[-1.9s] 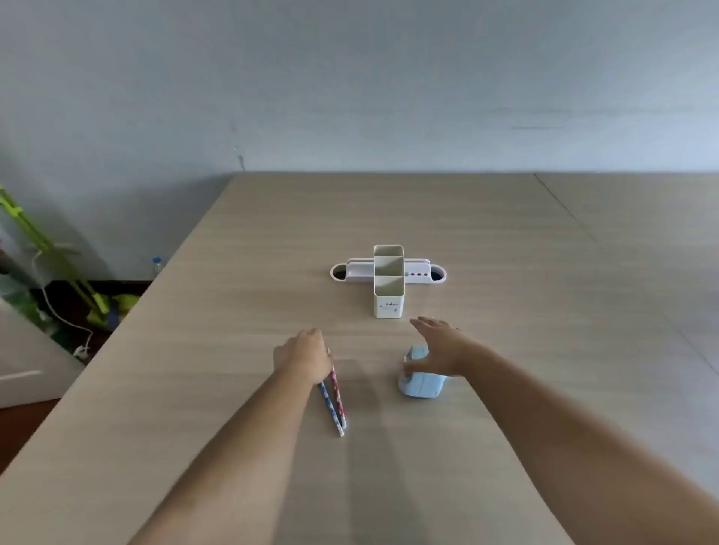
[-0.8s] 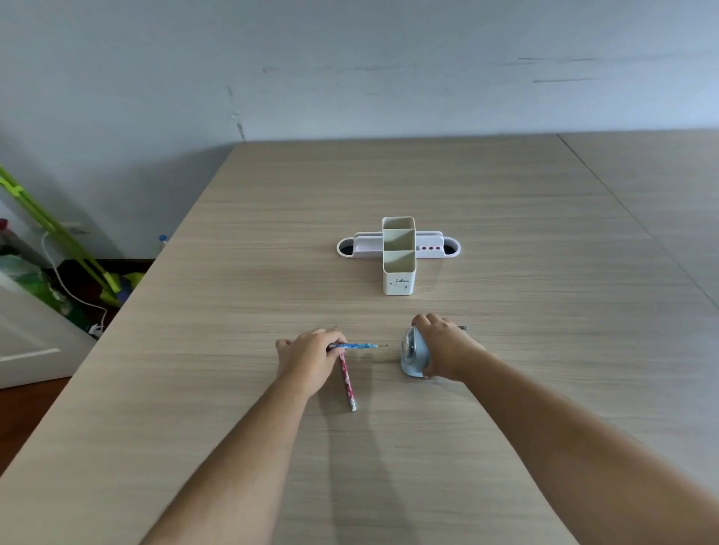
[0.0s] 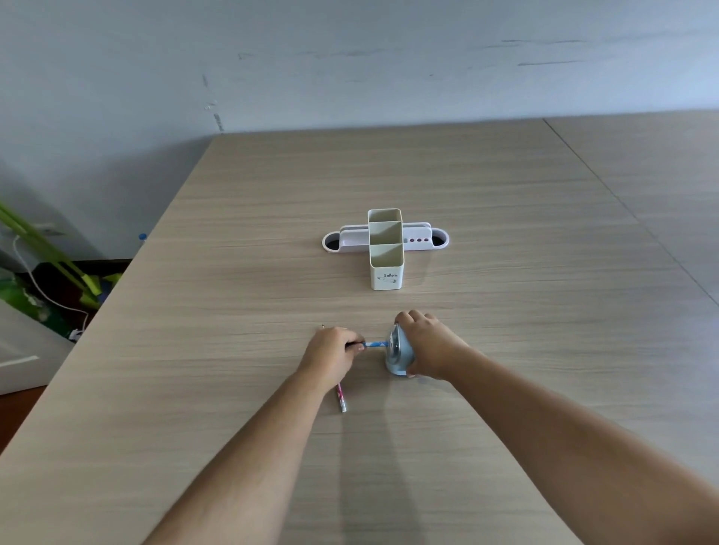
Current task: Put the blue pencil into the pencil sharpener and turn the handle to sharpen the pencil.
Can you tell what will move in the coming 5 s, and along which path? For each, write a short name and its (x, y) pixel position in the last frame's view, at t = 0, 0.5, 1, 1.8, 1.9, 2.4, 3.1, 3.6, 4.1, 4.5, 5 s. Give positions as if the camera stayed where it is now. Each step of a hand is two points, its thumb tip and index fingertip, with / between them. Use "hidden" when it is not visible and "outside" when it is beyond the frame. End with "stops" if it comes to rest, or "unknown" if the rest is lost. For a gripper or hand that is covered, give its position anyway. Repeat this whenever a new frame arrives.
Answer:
light blue crank pencil sharpener: (406, 351) (420, 349) (422, 349) (423, 348) (423, 350) (423, 349) (426, 350) (426, 350) (426, 350) (415, 353) (412, 353)
left hand: (359, 343)/(365, 344) (427, 380)/(421, 323) (423, 372)/(418, 327) (422, 373)/(419, 327) (422, 373)/(418, 327) (424, 373)/(417, 327) (425, 374)/(423, 327) (426, 373)/(422, 326) (439, 388)/(429, 313) (376, 357)/(373, 334) (338, 343)/(348, 342)
right hand: (406, 373)/(397, 321) (455, 358)/(451, 359) (454, 318)/(445, 325) (456, 318)/(450, 330) (449, 328)/(446, 335) (449, 354)/(450, 368) (457, 317)/(451, 326) (452, 323)/(447, 333) (460, 346)/(466, 356) (409, 363)/(401, 316) (414, 362)/(400, 317)

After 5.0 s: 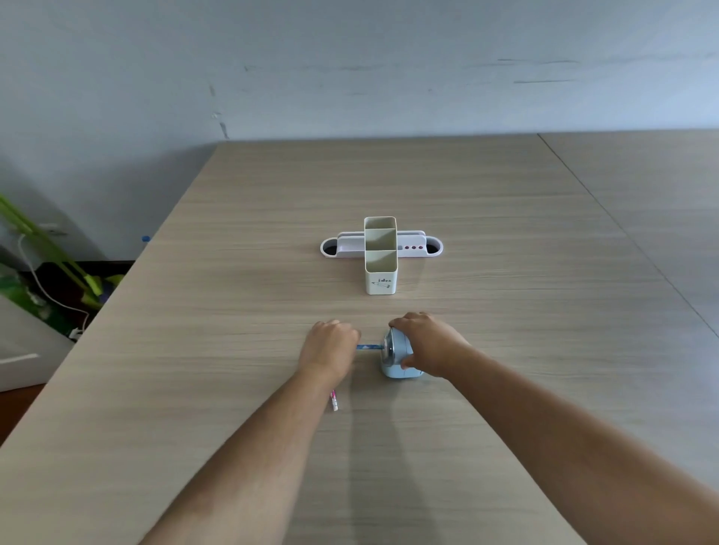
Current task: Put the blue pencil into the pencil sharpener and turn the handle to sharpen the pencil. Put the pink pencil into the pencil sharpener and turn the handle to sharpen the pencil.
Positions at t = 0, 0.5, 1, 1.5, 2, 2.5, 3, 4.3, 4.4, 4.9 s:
blue patterned pencil: (361, 347) (293, 374) (299, 379) stops
pink patterned pencil: (333, 397) (333, 397) (311, 365) (325, 328) (333, 345) (358, 344) stops
light blue crank pencil sharpener: (402, 354) (388, 351) (386, 350) (391, 348) (403, 351) (400, 352) (412, 349) stops
left hand: (332, 343)/(341, 342) (297, 380)/(286, 379) (338, 365)/(325, 369) (329, 341)/(327, 348) (315, 348)/(318, 349) (347, 343)/(348, 342) (420, 377)/(418, 314) (413, 368)/(409, 328) stops
right hand: (404, 363)/(392, 320) (392, 360)/(376, 319) (389, 359)/(375, 317) (388, 360)/(381, 315) (400, 362)/(392, 316) (392, 362)/(387, 316) (454, 351)/(445, 352) (438, 373)/(436, 378) (445, 360)/(442, 367) (443, 345)/(443, 353)

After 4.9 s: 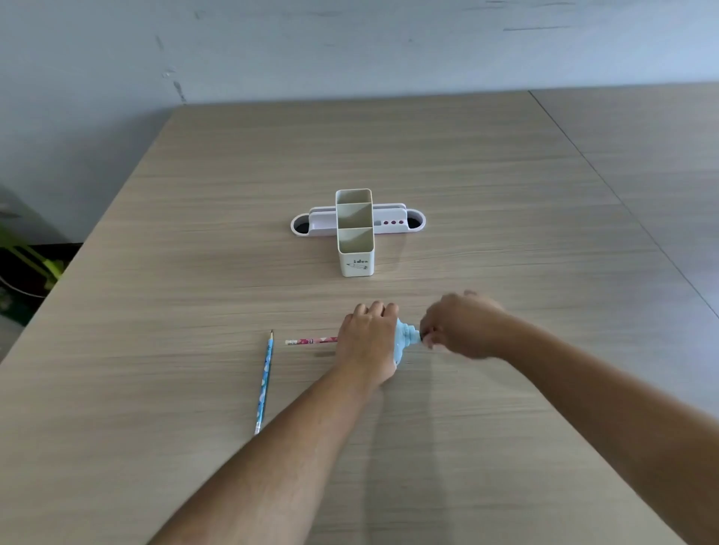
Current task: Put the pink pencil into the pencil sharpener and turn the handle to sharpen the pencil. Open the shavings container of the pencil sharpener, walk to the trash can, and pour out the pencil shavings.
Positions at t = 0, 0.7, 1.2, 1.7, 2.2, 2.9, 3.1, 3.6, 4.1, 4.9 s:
pink patterned pencil: (329, 339) (329, 339) (329, 339) (329, 339) (329, 339) (329, 339) (329, 339) (338, 343) (260, 342) (290, 381)
light blue crank pencil sharpener: (393, 340) (394, 339) (394, 340) (394, 341) (395, 340) (396, 342) (387, 343) (377, 344) (381, 342) (375, 341)
left hand: (390, 358)/(389, 315) (389, 360)/(390, 316) (390, 361)/(389, 316) (391, 361)/(389, 317) (386, 358)/(390, 315) (409, 381)/(401, 305) (397, 367)/(390, 285) (336, 340)/(335, 331) (252, 345)/(255, 344) (296, 361)/(279, 362)
right hand: (424, 334)/(424, 342) (416, 329)/(413, 333) (423, 357)/(420, 370) (425, 366)/(427, 380) (427, 367)/(433, 384) (431, 347)/(431, 352) (424, 318)/(424, 314) (374, 356)/(364, 310) (379, 353)/(372, 309) (373, 353)/(365, 309)

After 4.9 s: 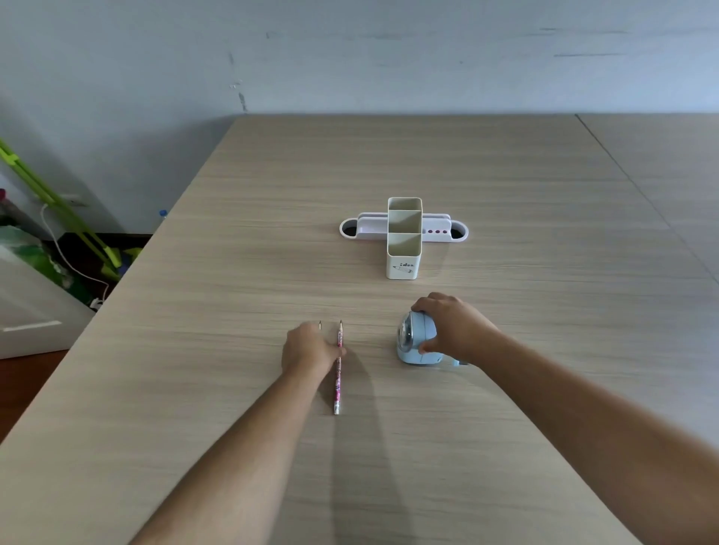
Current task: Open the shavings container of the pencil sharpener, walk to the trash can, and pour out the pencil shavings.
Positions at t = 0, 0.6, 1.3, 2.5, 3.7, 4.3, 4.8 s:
pink patterned pencil: (338, 367) (344, 344) stops
translucent blue shavings container: hidden hidden (451, 351) outside outside outside outside
left hand: (343, 350)/(328, 350) (426, 354)/(423, 312) (425, 356)/(422, 313) outside outside outside outside
right hand: (418, 349)/(412, 308) (465, 367)/(454, 372) (447, 371)/(444, 335) outside outside outside outside

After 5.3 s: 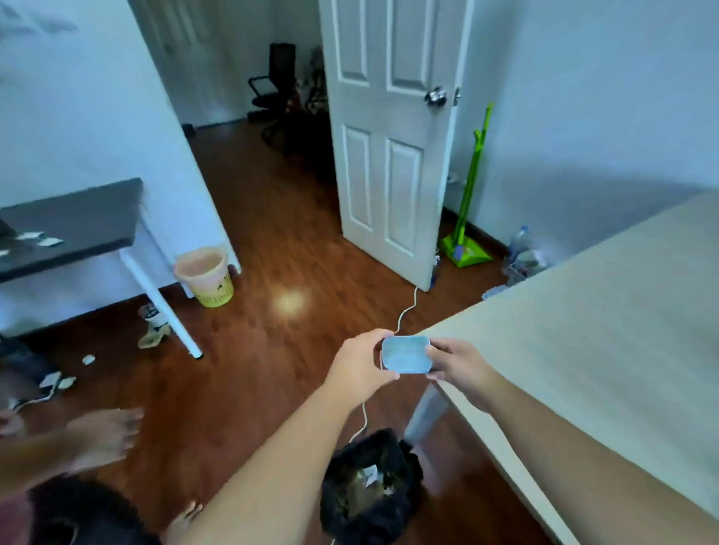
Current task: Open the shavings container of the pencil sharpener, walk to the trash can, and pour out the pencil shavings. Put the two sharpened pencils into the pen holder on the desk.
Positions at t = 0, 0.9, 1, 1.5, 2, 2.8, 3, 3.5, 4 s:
translucent blue shavings container: (406, 354) outside outside outside outside hidden hidden hidden hidden
left hand: (399, 379)/(393, 336) outside outside outside outside outside outside outside outside
right hand: (427, 348)/(411, 348) outside outside outside outside outside outside outside outside

